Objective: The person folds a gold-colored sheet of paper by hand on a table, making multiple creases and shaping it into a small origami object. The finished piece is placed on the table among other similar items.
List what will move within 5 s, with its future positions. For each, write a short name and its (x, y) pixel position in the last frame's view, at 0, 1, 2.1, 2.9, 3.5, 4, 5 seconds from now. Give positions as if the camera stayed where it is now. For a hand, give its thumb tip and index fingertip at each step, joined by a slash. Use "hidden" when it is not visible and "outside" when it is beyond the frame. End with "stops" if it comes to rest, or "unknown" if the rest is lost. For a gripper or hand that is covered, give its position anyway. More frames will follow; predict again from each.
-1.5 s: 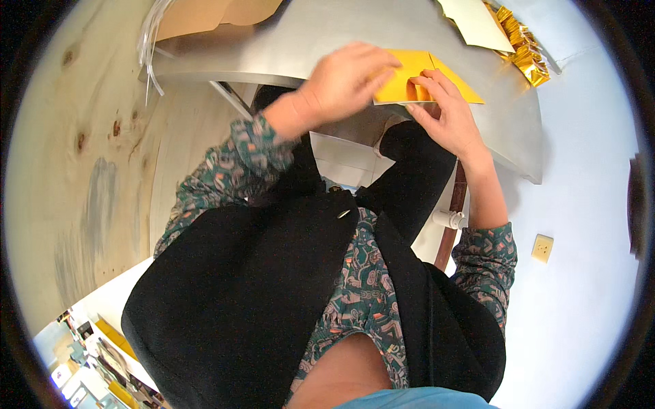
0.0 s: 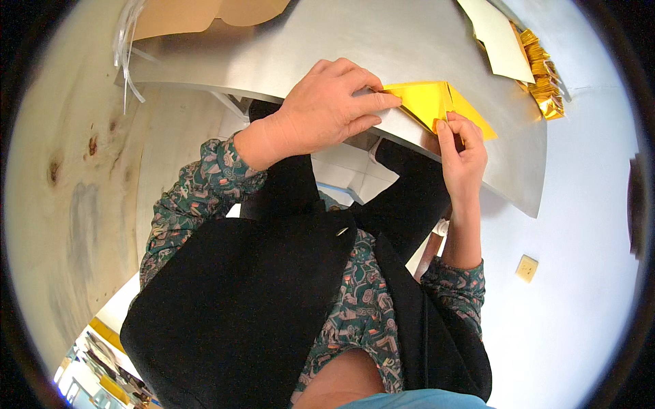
left hand: (372, 117)/(398, 100) (369, 129)/(394, 98) (360, 137)/(388, 104) (357, 139)/(384, 107) (370, 141)/(377, 109) (382, 161)/(395, 117) (367, 143)/(383, 106)
right hand: (439, 125)/(444, 129) (445, 132)/(451, 136) (439, 134)/(446, 139) (435, 135)/(445, 140) (431, 129)/(443, 135) (425, 124)/(437, 130) (391, 155)/(404, 126)

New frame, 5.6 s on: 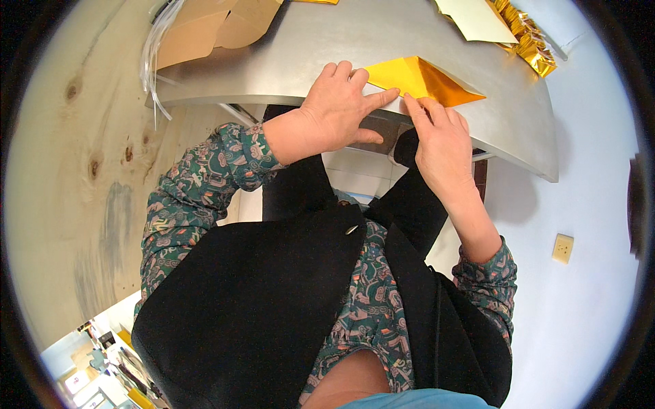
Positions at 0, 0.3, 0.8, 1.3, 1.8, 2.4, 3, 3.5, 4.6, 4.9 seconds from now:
left hand: (373, 131)/(393, 90) (373, 125)/(386, 88) (351, 110)/(356, 72) (346, 107)/(351, 70) (391, 118)/(403, 79) (381, 109)/(389, 90) (402, 54)/(402, 44) (422, 96)/(419, 68) (420, 103)/(416, 66) (420, 101)/(418, 68)
right hand: (424, 131)/(412, 98) (425, 129)/(410, 99) (427, 129)/(415, 98) (422, 131)/(417, 100) (414, 134)/(417, 102) (440, 130)/(452, 91) (458, 90)/(454, 74) (449, 100)/(453, 80) (482, 125)/(486, 107) (448, 74)/(449, 60)

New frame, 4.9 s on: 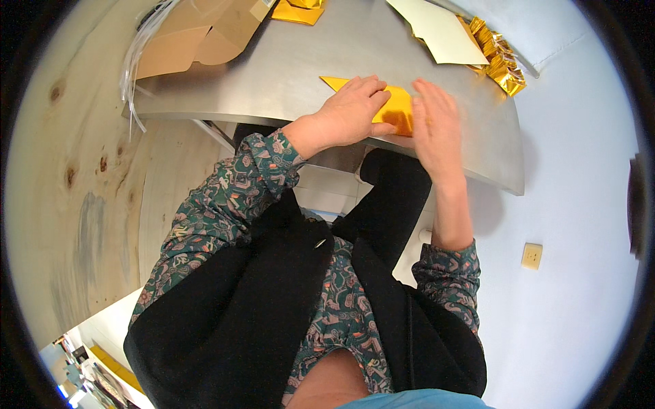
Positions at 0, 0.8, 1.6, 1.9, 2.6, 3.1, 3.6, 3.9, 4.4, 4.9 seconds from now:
left hand: (386, 126)/(386, 94) (379, 126)/(377, 89) (360, 106)/(364, 84) (361, 115)/(366, 92) (375, 142)/(374, 106) (380, 156)/(378, 116) (382, 163)/(381, 122) (382, 163)/(381, 122) (378, 163)/(378, 120) (372, 164)/(376, 122)
right hand: (416, 101)/(417, 86) (403, 102)/(406, 89) (400, 114)/(406, 93) (399, 144)/(400, 126) (404, 99)/(405, 74) (402, 99)/(413, 82) (398, 98)/(409, 81) stops

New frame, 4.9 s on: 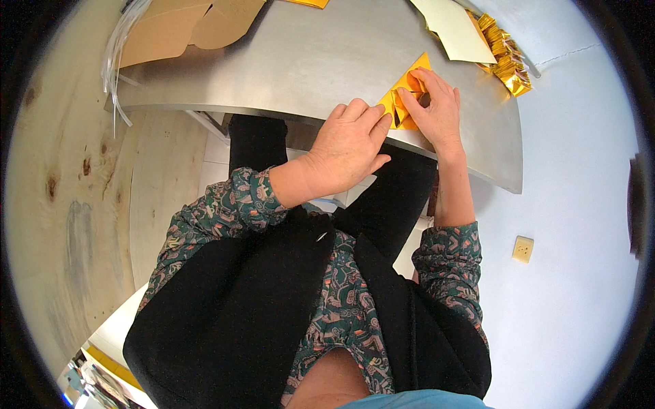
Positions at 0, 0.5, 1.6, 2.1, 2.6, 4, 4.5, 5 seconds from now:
left hand: (379, 159)/(386, 117) (385, 116)/(391, 97) (396, 86)/(409, 67) (395, 87)/(409, 69) (395, 86)/(408, 68) (396, 87)/(407, 67) (393, 107)/(397, 69) (390, 117)/(401, 71)
right hand: (402, 92)/(415, 76) (402, 91)/(415, 74) (394, 102)/(417, 70) (398, 122)/(411, 90) (389, 160)/(399, 120) (399, 143)/(406, 116) (402, 146)/(414, 125) (405, 145)/(413, 132)

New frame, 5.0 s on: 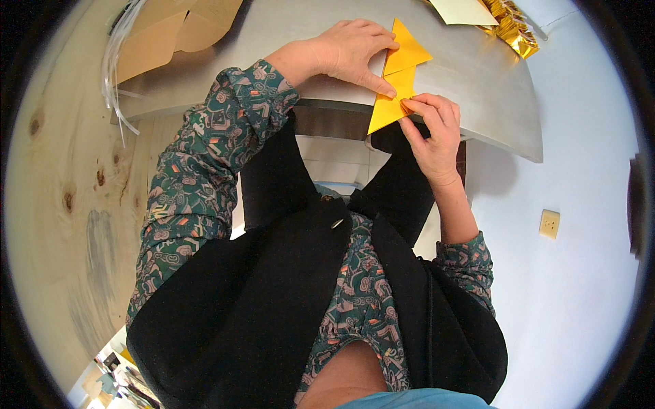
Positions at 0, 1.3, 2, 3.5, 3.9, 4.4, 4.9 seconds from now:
folded gold foil paper: (398, 76) (408, 64) (407, 60) (410, 100) (397, 113) (392, 121) (395, 131)
left hand: (385, 91)/(391, 43) (383, 90)/(393, 44) (390, 80)/(394, 45) (397, 132)/(389, 86) (395, 137)/(395, 127) (392, 140)/(397, 131) (391, 150)/(395, 146)
right hand: (404, 119)/(410, 103) (415, 91)/(423, 99) (414, 89)/(424, 98) (414, 133)/(411, 124) (409, 149)/(404, 138) (421, 156)/(412, 145) (420, 167)/(412, 158)

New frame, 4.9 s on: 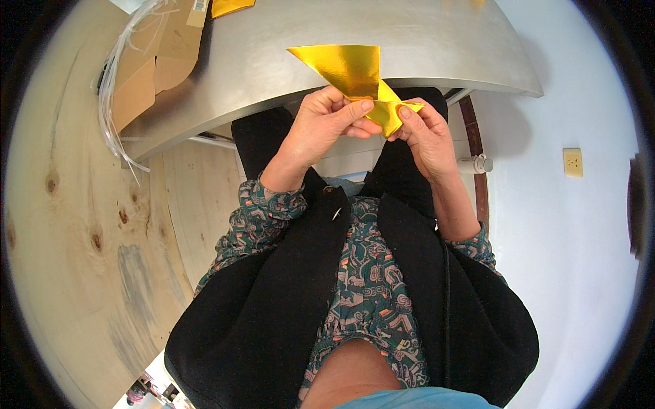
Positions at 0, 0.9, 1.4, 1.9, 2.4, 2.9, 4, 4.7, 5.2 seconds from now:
folded gold foil paper: (366, 85) (367, 89) (369, 91) (367, 85) (369, 86) (368, 80) (372, 97) (372, 98) (381, 99)
left hand: (367, 100)/(373, 98) (362, 96)/(370, 104) (363, 100)/(370, 106) (362, 95)/(366, 103) (366, 93)/(370, 104) (368, 92)/(369, 100) (369, 103)/(377, 108) (368, 108)/(376, 116) (377, 118)/(378, 120)
right hand: (405, 109)/(395, 105) (401, 109)/(395, 111) (408, 111)/(398, 113) (407, 110)/(395, 110) (395, 119)/(389, 111) (390, 123)/(384, 113) (397, 127)/(395, 120) (416, 126)/(410, 126) (397, 133)/(404, 116)

